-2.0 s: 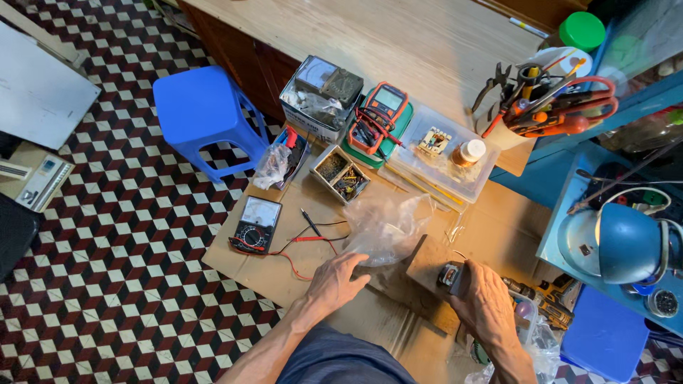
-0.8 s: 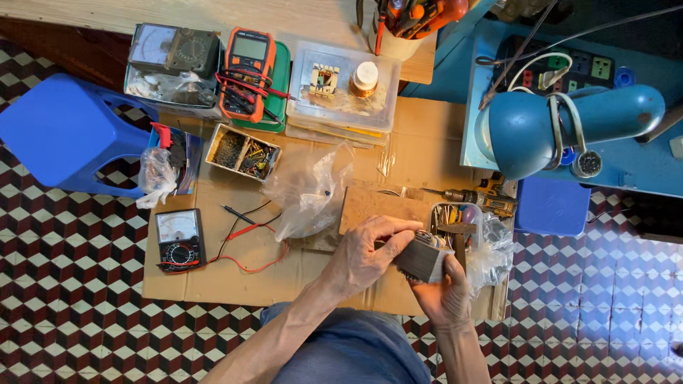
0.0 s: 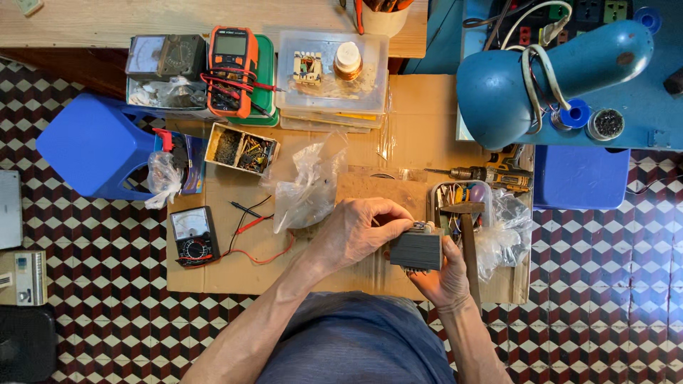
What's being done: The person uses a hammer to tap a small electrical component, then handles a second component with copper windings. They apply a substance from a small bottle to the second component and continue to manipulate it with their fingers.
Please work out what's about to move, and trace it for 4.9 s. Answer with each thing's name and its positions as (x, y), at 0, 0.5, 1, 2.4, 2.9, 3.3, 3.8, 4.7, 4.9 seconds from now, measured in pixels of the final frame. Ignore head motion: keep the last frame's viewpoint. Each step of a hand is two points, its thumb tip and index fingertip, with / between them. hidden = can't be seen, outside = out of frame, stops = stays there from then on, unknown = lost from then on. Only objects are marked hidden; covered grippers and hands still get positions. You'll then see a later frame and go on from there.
small transformer with grey iron core: (417, 249) (409, 232) (392, 220) (397, 212) (398, 211) (397, 210) (397, 210) (396, 203) (390, 201)
left hand: (407, 222)/(410, 222) (391, 226)/(398, 203) (365, 212)/(369, 193) (390, 226)/(378, 221) (384, 255)/(370, 225) (387, 233)/(375, 213) (393, 230)/(381, 220) (366, 202)/(348, 176) (359, 206)/(357, 186)
right hand: (449, 240)/(423, 226) (430, 230)/(416, 219) (421, 212)/(389, 209) (426, 209)/(388, 208) (429, 210)/(396, 205) (427, 209)/(391, 207) (426, 209)/(391, 205) (403, 210)/(404, 194) (374, 220)/(419, 190)

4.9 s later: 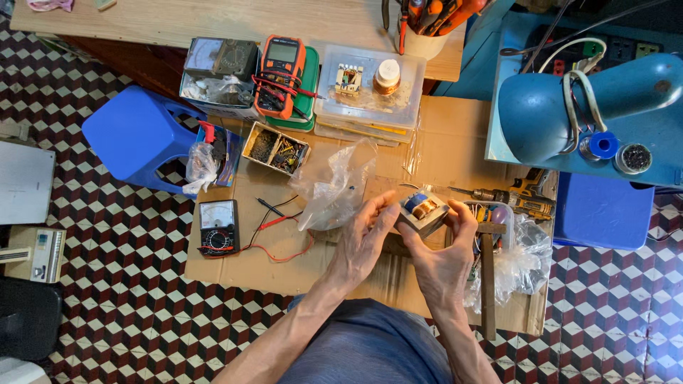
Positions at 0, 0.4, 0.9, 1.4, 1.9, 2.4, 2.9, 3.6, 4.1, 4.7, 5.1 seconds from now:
small transformer with grey iron core: (423, 211) (418, 214) (348, 223) (232, 193) (244, 178) (245, 178) (241, 183) stops
cream bobbin with copper windings: (348, 79) (348, 79) (348, 79) (348, 79) (348, 79) (348, 79) (348, 79) (348, 79) (348, 79) (359, 88) (353, 103)
small white-capped bottle wound with copper wire: (387, 76) (387, 76) (387, 76) (387, 76) (387, 76) (387, 76) (387, 76) (387, 76) (387, 76) (387, 84) (400, 102)
clear plastic bag of parts: (334, 188) (334, 188) (334, 188) (334, 188) (334, 188) (334, 188) (334, 188) (311, 204) (296, 197) stops
left hand: (395, 211)/(391, 194) (402, 222)/(399, 198) (351, 236)/(337, 217) (226, 192)/(236, 193) (240, 169)/(246, 171) (232, 175)/(226, 182) (273, 175)/(284, 171) (291, 225)/(291, 217) (332, 137)/(316, 107) (352, 85)/(364, 46) (356, 106)/(352, 74)
right hand: (405, 228)/(452, 203) (400, 231)/(450, 201) (341, 244)/(354, 196) (307, 273)/(304, 236) (345, 269)/(358, 239) (344, 267)/(360, 237) (347, 252)/(352, 249) (375, 267)/(380, 267) (385, 185)/(390, 172) (369, 92)/(389, 45) (378, 99)/(405, 82)

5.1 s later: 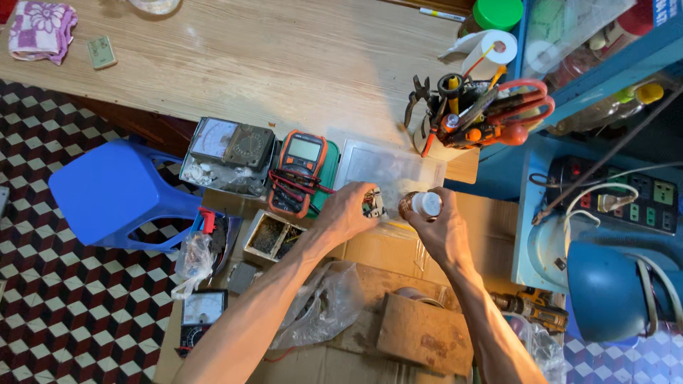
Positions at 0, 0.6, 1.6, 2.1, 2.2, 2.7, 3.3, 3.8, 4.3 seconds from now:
cream bobbin with copper windings: (372, 204) (393, 362) (379, 358) (375, 348) (375, 349) (389, 331) (385, 306) (418, 325) (385, 338)
small white-capped bottle wound with copper wire: (420, 206) (457, 360) (448, 362) (445, 352) (445, 357) (465, 353) (457, 304) (487, 325) (442, 341)
left hand: (380, 216)/(377, 183) outside/(392, 342) (378, 374)/(385, 340) (377, 363)/(379, 330) (379, 364)/(378, 328) (401, 344)/(388, 308) (394, 317)/(379, 286) (435, 333)/(422, 300) (395, 343)/(385, 318)
right hand: (403, 211)/(430, 194) (445, 383)/(472, 346) (433, 381)/(461, 342) (429, 368)/(461, 332) (428, 369)/(460, 333) (445, 363)/(477, 332) (436, 312)/(472, 285) (468, 327)/(506, 308) (427, 350)/(452, 322)

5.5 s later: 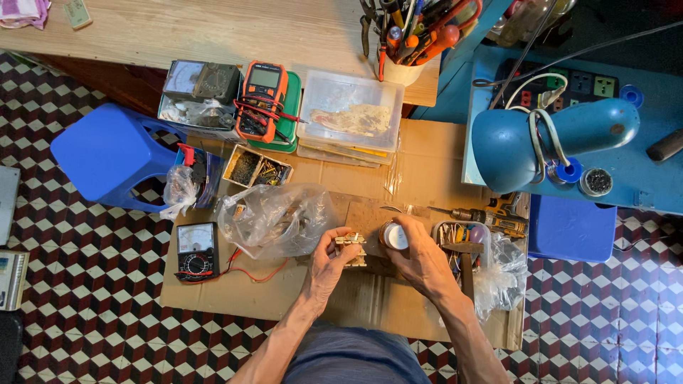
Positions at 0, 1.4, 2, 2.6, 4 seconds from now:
cream bobbin with copper windings: (350, 250) (363, 237) (330, 149) (356, 140) (217, 176)
small white-capped bottle wound with copper wire: (395, 236) (411, 209) (351, 106) (357, 108) (357, 108)
left hand: (356, 247)/(350, 231) (366, 234)/(362, 219) (338, 137)/(327, 133) (361, 139)/(353, 130) (207, 181)/(208, 131)
right hand: (388, 250)/(397, 217) (400, 220)/(424, 191) (336, 118)/(358, 79) (389, 242)/(412, 213) (378, 253)/(379, 233)

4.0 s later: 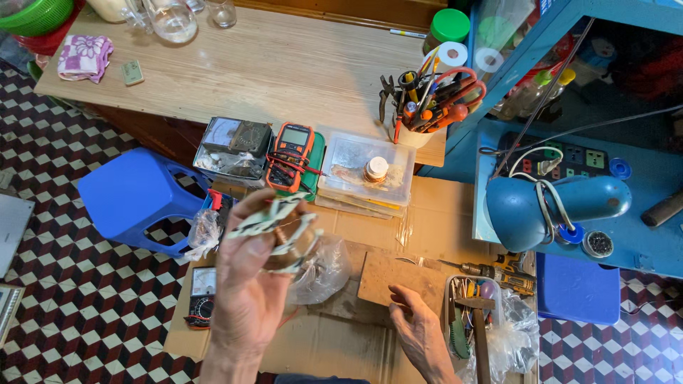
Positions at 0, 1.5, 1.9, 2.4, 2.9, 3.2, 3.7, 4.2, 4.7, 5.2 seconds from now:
cream bobbin with copper windings: (277, 235) (421, 321) (417, 287) (419, 287) (408, 276) (412, 278) (418, 271) (417, 266) (422, 267) (427, 276)
left hand: (273, 240)/(270, 195) (429, 331)/(405, 285) (425, 305)/(403, 259) (428, 310)/(411, 259) (418, 288)/(398, 254) (429, 292)/(406, 255) (431, 285)/(405, 253) (431, 283)/(405, 247) (433, 280)/(412, 252) (433, 277)/(421, 261)
right hand: (394, 307)/(394, 288) (456, 307)/(433, 296) (447, 314)/(445, 301) (459, 324)/(457, 311) (455, 328)/(451, 317) (461, 333)/(456, 321) (467, 331)/(460, 323) (466, 330)/(459, 326) (463, 330)/(456, 326) (460, 327)/(452, 321)

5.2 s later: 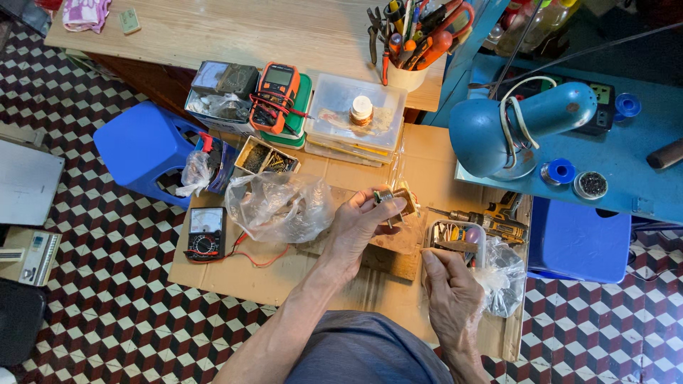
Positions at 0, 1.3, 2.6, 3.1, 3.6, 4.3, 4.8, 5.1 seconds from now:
cream bobbin with copper windings: (395, 205) (398, 225) (392, 260) (387, 244) (382, 248) (376, 237) stops
left hand: (397, 202)/(393, 193) (391, 217)/(403, 215) (379, 291)/(390, 259) (376, 268)/(379, 236) (389, 259)/(381, 224) (393, 249)/(371, 218) (399, 254)/(373, 225) (400, 249)/(372, 222)
right hand: (428, 257)/(424, 254) (428, 229)/(416, 229) (412, 243)/(407, 238) (415, 257)/(415, 252) (413, 249)/(416, 249) stops

